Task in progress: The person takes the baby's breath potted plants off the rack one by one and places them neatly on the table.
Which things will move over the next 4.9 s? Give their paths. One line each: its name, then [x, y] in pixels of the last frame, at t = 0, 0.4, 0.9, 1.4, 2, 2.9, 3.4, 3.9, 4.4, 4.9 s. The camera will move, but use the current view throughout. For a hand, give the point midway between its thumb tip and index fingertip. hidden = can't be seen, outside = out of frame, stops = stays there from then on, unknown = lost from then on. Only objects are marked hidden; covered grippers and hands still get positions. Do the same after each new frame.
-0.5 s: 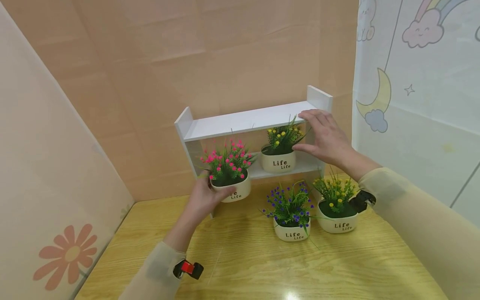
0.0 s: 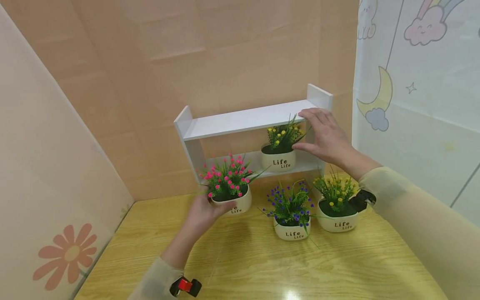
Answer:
pink flowers in white pot: [229, 190] [231, 199] [236, 208] [241, 216] [243, 219] stops
left hand: [232, 191] [231, 200] [234, 208] [243, 215] [246, 219] [238, 219] [232, 214] [225, 198] [238, 177] [256, 159]

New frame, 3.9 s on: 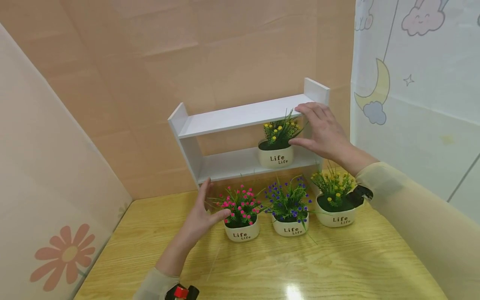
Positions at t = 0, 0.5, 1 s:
left hand: [222, 196] [234, 174] [253, 156]

